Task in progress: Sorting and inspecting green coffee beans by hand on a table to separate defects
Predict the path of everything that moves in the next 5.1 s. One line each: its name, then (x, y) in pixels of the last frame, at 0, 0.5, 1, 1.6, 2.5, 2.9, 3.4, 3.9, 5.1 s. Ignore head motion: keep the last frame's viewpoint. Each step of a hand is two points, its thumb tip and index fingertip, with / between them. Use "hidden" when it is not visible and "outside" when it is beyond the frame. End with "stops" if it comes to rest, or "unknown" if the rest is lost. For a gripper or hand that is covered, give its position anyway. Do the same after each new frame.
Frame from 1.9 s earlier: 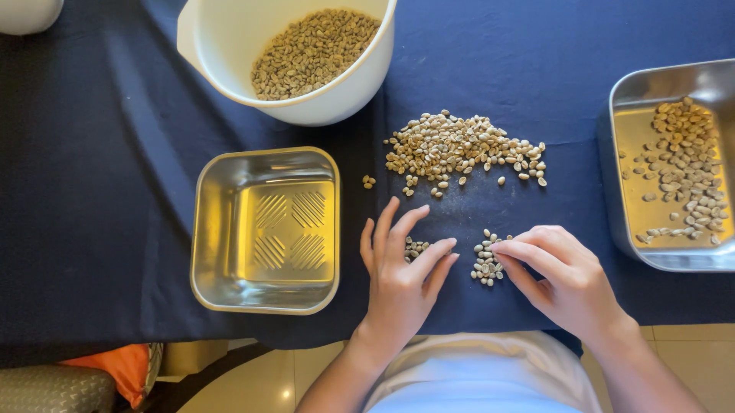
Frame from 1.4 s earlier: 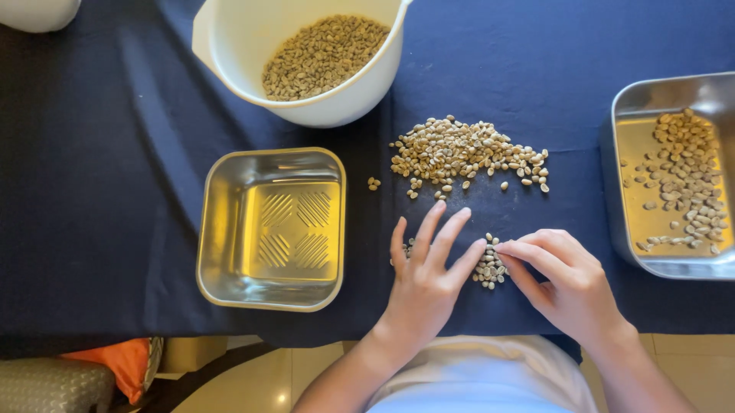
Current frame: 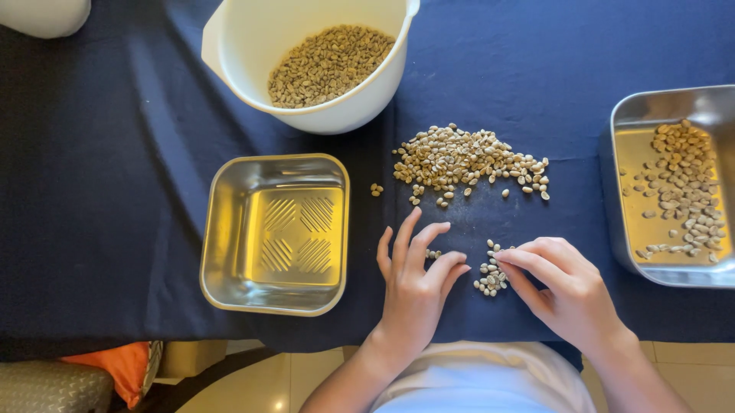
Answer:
pale green coffee bean: (467, 262) (462, 260) (461, 259) (476, 281) hidden hidden hidden hidden hidden
left hand: (466, 260)/(461, 259) (453, 254)/(460, 247) (462, 260)/(461, 253) (465, 273)/(472, 274) (466, 258)/(459, 264) (434, 254)/(456, 249) (457, 255)/(457, 260) (484, 276)/(473, 281) (472, 264)/(486, 261)
right hand: (505, 266)/(502, 256) (506, 266)/(502, 256) (506, 265)/(503, 255) (513, 258)/(508, 250) (512, 258)/(510, 251) (512, 257)/(509, 251) (517, 252)/(514, 249) stops

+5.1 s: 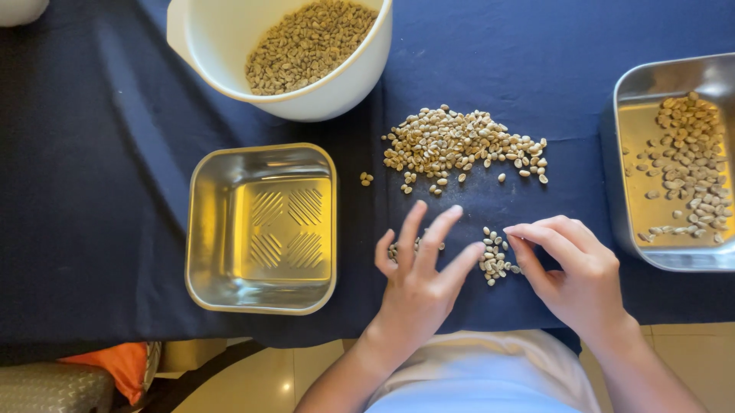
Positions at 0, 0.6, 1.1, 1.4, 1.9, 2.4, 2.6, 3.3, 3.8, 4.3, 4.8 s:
left hand: (466, 254)/(480, 251) (471, 254)/(461, 262) (468, 253)/(461, 260) (458, 251)/(457, 248) (450, 247)/(451, 248) (408, 240)/(423, 231) (410, 243)/(420, 231) (420, 245)/(432, 232) (477, 261)/(470, 270) (435, 247)/(442, 243) (430, 243)/(442, 240)
right hand: (515, 236)/(512, 234) (513, 236)/(510, 233) (508, 240)/(506, 233) (507, 241)/(504, 234) (507, 242)/(505, 236) (496, 245)/(484, 234) (447, 244)/(434, 241) (481, 233)/(480, 219) (576, 222)/(569, 221) (499, 260)/(497, 253) (465, 255)/(471, 246)

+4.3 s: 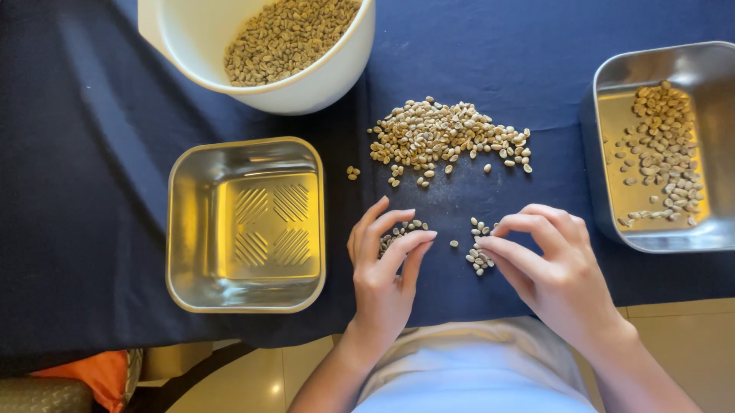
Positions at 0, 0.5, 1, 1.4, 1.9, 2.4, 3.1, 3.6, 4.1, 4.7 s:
left hand: (425, 239)/(432, 235) (420, 236)/(432, 232) (436, 258)/(453, 254) (468, 256)/(464, 262) (463, 251)/(454, 257) (448, 241)/(448, 238) (470, 254)/(459, 256) (444, 239)/(440, 242) (452, 249)/(454, 249) (443, 235)/(445, 234)
right hand: (488, 250)/(485, 243) (454, 246)/(459, 237) (488, 245)/(481, 236) (504, 255)/(495, 246) (490, 246)/(486, 239) (479, 258)/(476, 251) (487, 252)/(484, 246) (471, 261)/(467, 252) (490, 231)/(484, 225) (482, 282)/(477, 271)

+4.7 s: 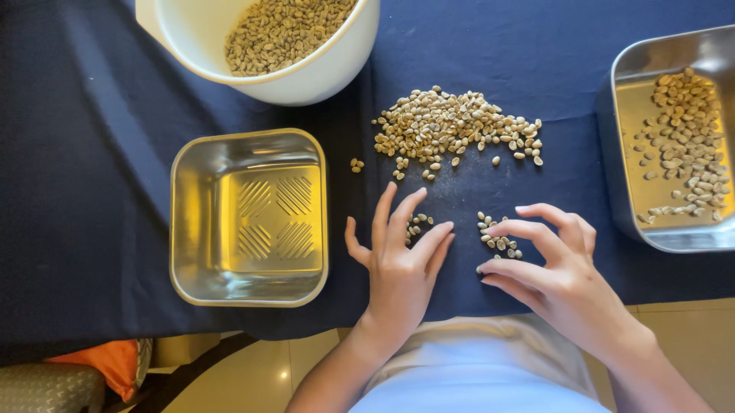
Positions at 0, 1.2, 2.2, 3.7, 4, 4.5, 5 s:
left hand: (449, 231)/(451, 230) (456, 261)/(447, 265) (450, 252)/(444, 255) (427, 232)/(428, 231) (430, 235)/(437, 235) (463, 258)/(461, 253) (431, 234)/(431, 236)
right hand: (489, 280)/(484, 269) (475, 253)/(469, 246) (468, 248)/(465, 243) (478, 260)/(475, 255) (484, 247)/(477, 242) (506, 247)/(493, 243) (493, 265)/(501, 264)

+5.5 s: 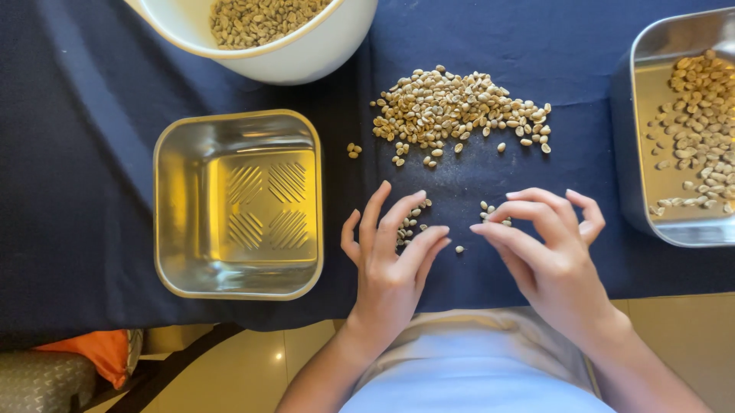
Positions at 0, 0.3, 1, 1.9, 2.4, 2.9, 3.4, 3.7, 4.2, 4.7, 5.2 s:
pale green coffee bean: hidden hidden (474, 249) (474, 249) (474, 249) (474, 249) (474, 249) (474, 249) (474, 249) (454, 242) (454, 242)
left hand: (444, 237)/(445, 234) (459, 244)/(453, 253) (438, 230)/(440, 226) (452, 233)/(446, 242) (445, 233)/(450, 232) (447, 236)/(449, 232) (441, 230)/(444, 226) (439, 226)/(442, 229) (444, 230)/(442, 233) (433, 223)/(432, 232) (429, 223)/(430, 230)
right hand: (495, 236)/(477, 234) (518, 223)/(505, 223) (470, 234)/(473, 236) (475, 235)/(472, 240) (492, 223)/(480, 222) (472, 232)/(470, 233) (472, 228)/(465, 229) (454, 240)/(458, 242) (485, 222)/(471, 224) (460, 242)/(459, 245) (462, 242)/(460, 245)

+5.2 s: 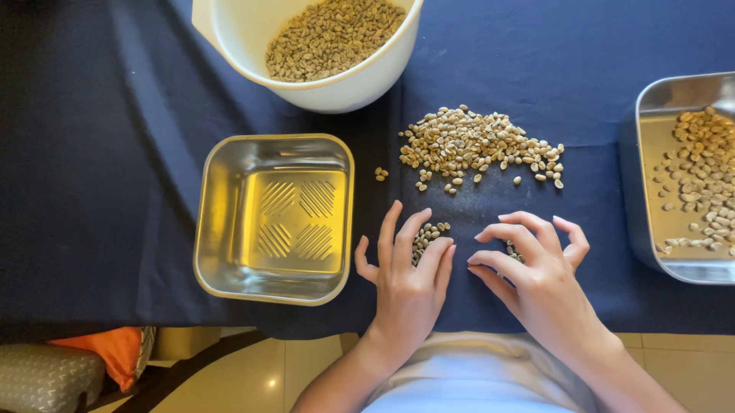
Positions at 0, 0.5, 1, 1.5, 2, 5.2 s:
pale green coffee bean: (470, 264) (472, 262) (477, 258) (477, 262) (490, 272) hidden
right hand: (477, 264)/(476, 267) (480, 264)/(479, 266) (483, 259)/(481, 255) (482, 265)/(480, 261) (504, 275)/(500, 277) (640, 371)/(633, 358)

